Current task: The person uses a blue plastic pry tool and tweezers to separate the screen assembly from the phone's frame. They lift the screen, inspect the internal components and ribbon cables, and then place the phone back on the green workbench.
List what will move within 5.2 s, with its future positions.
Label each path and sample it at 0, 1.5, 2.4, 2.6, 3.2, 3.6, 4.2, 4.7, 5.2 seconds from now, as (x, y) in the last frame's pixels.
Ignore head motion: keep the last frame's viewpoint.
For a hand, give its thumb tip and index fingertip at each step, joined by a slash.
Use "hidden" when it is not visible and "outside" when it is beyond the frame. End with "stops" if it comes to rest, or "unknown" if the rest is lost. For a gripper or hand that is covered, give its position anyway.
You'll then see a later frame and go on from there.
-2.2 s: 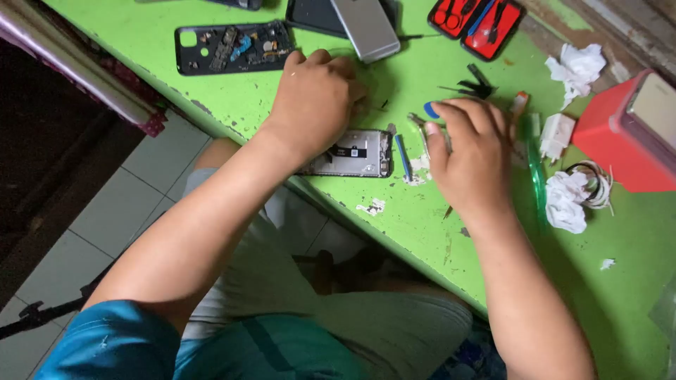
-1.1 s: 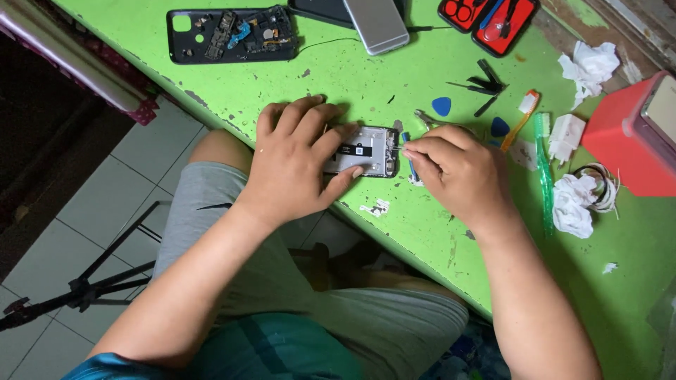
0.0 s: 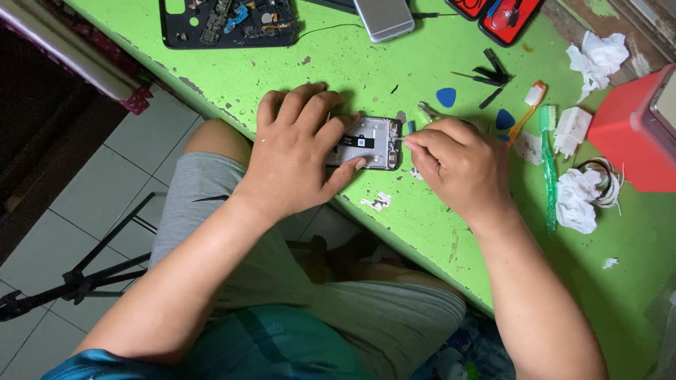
blue precision screwdriver: hidden (521, 211) (438, 118) (436, 119) (427, 119) (426, 122) (424, 123) (424, 119) (421, 118)
thin metal pry rod: (405, 139) (482, 173) hidden hidden hidden hidden hidden hidden hidden
right hand: (411, 138)/(412, 138) (524, 225)/(484, 139) (422, 131)/(466, 102) (419, 132)/(463, 101) (418, 132)/(452, 102) (435, 131)/(451, 108) (430, 130)/(450, 109) (440, 126)/(449, 103) (439, 122)/(442, 97)

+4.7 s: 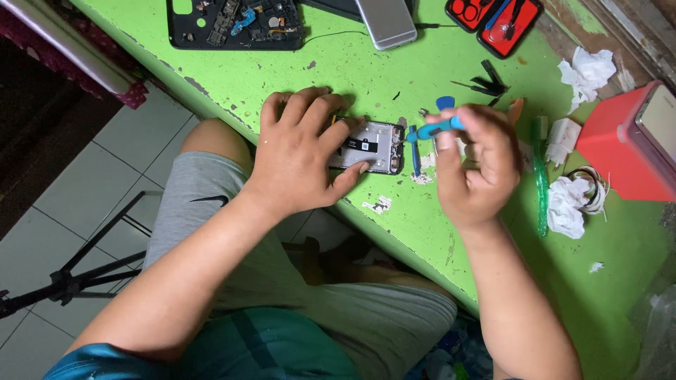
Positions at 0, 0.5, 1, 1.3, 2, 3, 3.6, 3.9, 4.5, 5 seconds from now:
blue precision screwdriver: (434, 129) (431, 128) (434, 125) (429, 124) (397, 106) (473, 163) (455, 129) (477, 129) (505, 133) (498, 134)
silver metal nippers: (426, 114) (426, 114) (426, 114) (426, 114) (426, 114) (426, 114) (426, 114) (426, 114) (405, 135) (364, 149)
left hand: (364, 162)/(353, 123) (366, 161)/(353, 122) (367, 162)/(355, 121) (366, 161)/(362, 107) (411, 100)/(425, 85) (500, 191)/(513, 152) (400, 213)/(393, 182) (431, 187)/(426, 112) (392, 173)/(399, 102) (358, 170)/(367, 132)
right hand: (449, 136)/(460, 114) (449, 131)/(453, 108) (444, 134)/(460, 103) (419, 138)/(455, 105) (426, 140)/(438, 127) (459, 165)/(455, 165) (453, 127)/(462, 128) (445, 128)/(455, 130) (463, 127)/(460, 142) (513, 123)/(472, 141)

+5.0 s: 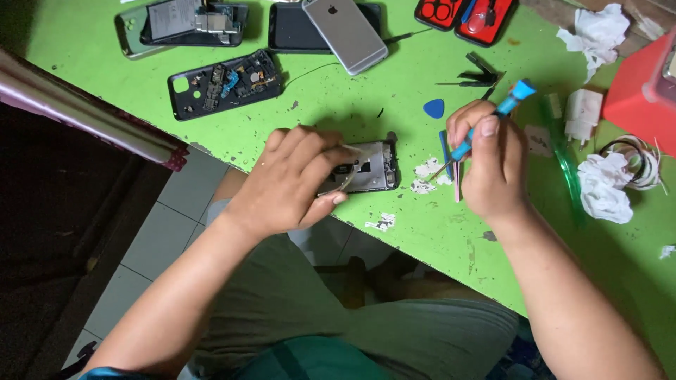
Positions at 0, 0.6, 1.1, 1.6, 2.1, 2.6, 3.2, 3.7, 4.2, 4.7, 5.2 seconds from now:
blue precision screwdriver: (481, 131) (449, 144) (456, 124) (463, 120) (421, 154) stops
silver metal nippers: (346, 174) (368, 184) (354, 168) (357, 169) (358, 163) (358, 160) (358, 160) (358, 163) stops
left hand: (342, 196)/(348, 157) (358, 202)/(375, 151) (367, 176)/(345, 142) (366, 174)/(348, 144) (365, 172)/(348, 140) (368, 168)/(346, 146) (368, 166)/(347, 149) (368, 166)/(346, 152) stops
right hand: (491, 117)/(458, 142) (399, 173)/(433, 166) (446, 130)/(458, 153) (468, 139)/(458, 151) (401, 187)/(412, 146) (400, 187)/(411, 150) (398, 188)/(411, 147) (398, 188)/(414, 150) stops

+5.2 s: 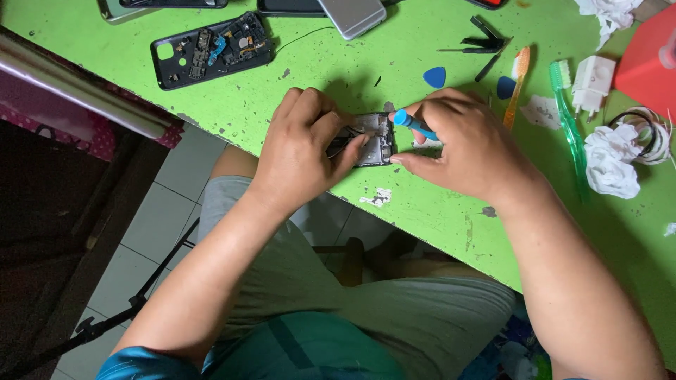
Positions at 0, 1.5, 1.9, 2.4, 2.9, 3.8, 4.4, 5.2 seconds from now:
blue precision screwdriver: (418, 127) (571, 79) (552, 85) (534, 84) (431, 128) (425, 132) stops
silver metal nippers: (355, 134) (357, 130) (356, 130) (358, 129) (357, 123) stops
left hand: (363, 136)/(339, 127) (367, 134)/(348, 120) (366, 136)/(346, 124) (367, 134)/(343, 122) (365, 130)/(340, 123) (362, 127)/(345, 121) (363, 123)/(345, 115) (366, 119)/(342, 117)
right hand: (394, 161)/(415, 124) (539, 54)/(551, 87) (520, 64)/(539, 94) (502, 67)/(524, 97) (402, 162)/(431, 126) (387, 163)/(406, 123) (391, 162)/(419, 134) (393, 163)/(414, 128)

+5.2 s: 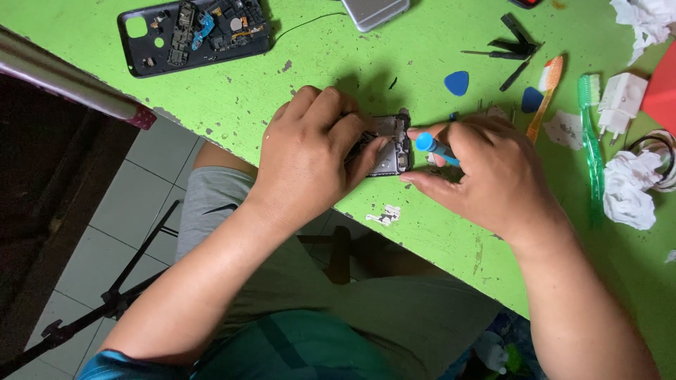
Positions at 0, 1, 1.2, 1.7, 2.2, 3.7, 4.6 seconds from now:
blue precision screwdriver: (440, 151) (438, 150) (450, 142) (483, 108) (465, 112) (450, 116) (443, 110)
right hand: (404, 179)/(431, 143) (404, 178)/(433, 145) (411, 168)/(435, 144) (463, 103)/(561, 63) (431, 123)/(483, 92) (436, 117)/(453, 91) (433, 116)/(455, 93)

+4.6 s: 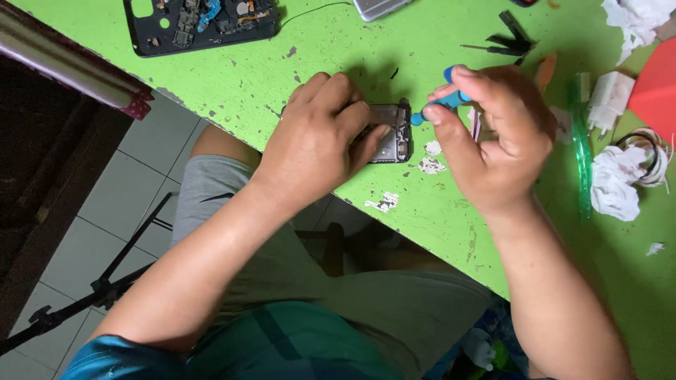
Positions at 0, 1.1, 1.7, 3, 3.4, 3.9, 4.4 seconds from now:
blue precision screwdriver: (441, 106) (491, 67) (499, 71) stops
silver metal nippers: (380, 125) (296, 78) (430, 136) stops
left hand: (385, 126)/(361, 120) (300, 73)/(296, 52) (443, 151)/(451, 131) (351, 155)/(329, 99) (350, 154)/(331, 97) (348, 155)/(327, 103) (370, 154)/(352, 85)
right hand: (435, 105)/(457, 81) (486, 84)/(527, 47) (425, 152)/(447, 100) (413, 127)/(426, 114) stops

